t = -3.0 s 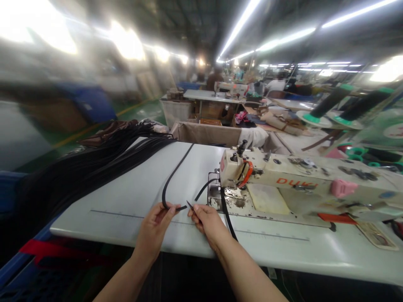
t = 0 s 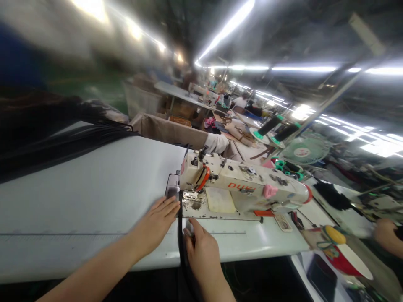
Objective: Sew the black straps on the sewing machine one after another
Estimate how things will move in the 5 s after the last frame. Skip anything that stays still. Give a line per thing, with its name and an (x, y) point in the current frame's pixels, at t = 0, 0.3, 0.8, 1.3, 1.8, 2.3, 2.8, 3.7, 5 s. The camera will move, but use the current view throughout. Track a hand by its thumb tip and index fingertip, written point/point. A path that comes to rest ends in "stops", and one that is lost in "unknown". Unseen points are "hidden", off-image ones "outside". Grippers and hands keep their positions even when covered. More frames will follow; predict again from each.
black strap: (180, 226) (180, 230) (178, 217) (179, 191) (182, 155) (182, 152) (182, 150) (173, 157) (155, 174)
small thread snips: (189, 228) (203, 223) (202, 224) (203, 225) (202, 225) (201, 226) stops
left hand: (174, 218)/(183, 207) (181, 226)/(182, 204) (181, 227)/(181, 202) (177, 220)/(182, 206) (171, 218)/(180, 208) (173, 209)/(181, 200) (170, 206)/(181, 198) (178, 185)/(182, 184) (177, 213)/(177, 207)
right hand: (190, 231)/(189, 218) (204, 224)/(201, 217) (203, 226)/(201, 217) (203, 227)/(200, 218) (203, 226)/(200, 219) (204, 227)/(200, 218) (204, 229)/(200, 219) stops

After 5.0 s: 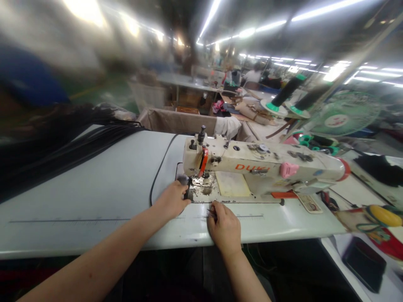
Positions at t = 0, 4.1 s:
black strap: (161, 164) (193, 226)
left hand: (189, 199)/(189, 193) (186, 206)/(195, 199)
right hand: (216, 215)/(212, 205) (311, 278)/(300, 273)

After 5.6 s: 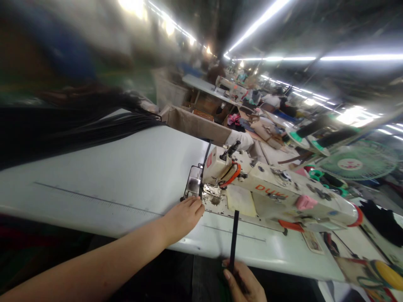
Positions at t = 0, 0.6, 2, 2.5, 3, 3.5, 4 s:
black strap: (205, 164) (215, 145) hidden hidden (195, 149) (179, 152) (162, 159)
black strap: hidden (219, 247) (201, 224) (201, 222) (205, 220) (203, 207) (203, 207)
small thread snips: hidden hidden (207, 239) (207, 237) (213, 233) (189, 210) (171, 198)
left hand: (198, 211)/(203, 208) (196, 201)/(202, 199) unknown

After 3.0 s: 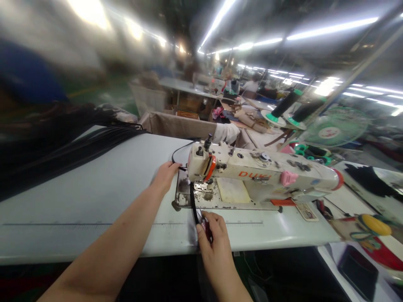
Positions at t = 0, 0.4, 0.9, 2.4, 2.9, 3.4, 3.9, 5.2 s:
black strap: (177, 150) (159, 156) (142, 167) hidden hidden hidden hidden hidden
black strap: (196, 218) (191, 206) (191, 206) (190, 194) (190, 194) (190, 193) (191, 195) (190, 173)
small thread snips: (207, 228) (179, 212) (159, 205) hidden hidden hidden hidden (203, 223)
left hand: (181, 163)/(180, 167) (161, 178)/(159, 180) (141, 200)/(141, 199) unknown
right hand: (202, 224)/(200, 214) (179, 213)/(174, 218) (158, 197)/(154, 209) (195, 216)/(193, 200) (195, 217)/(193, 200) (195, 217)/(193, 201) (195, 221)/(192, 201) (208, 222)/(202, 211)

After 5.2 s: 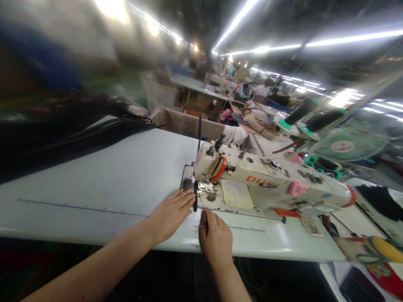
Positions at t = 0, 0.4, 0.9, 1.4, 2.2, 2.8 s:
black strap: (196, 172) (197, 140) (196, 143) (197, 143) (195, 142) (170, 149)
left hand: (190, 210)/(196, 199) (191, 206)/(196, 196) (190, 197)/(196, 189) (190, 198)/(196, 190) (199, 174)/(204, 170) (188, 181)/(188, 182)

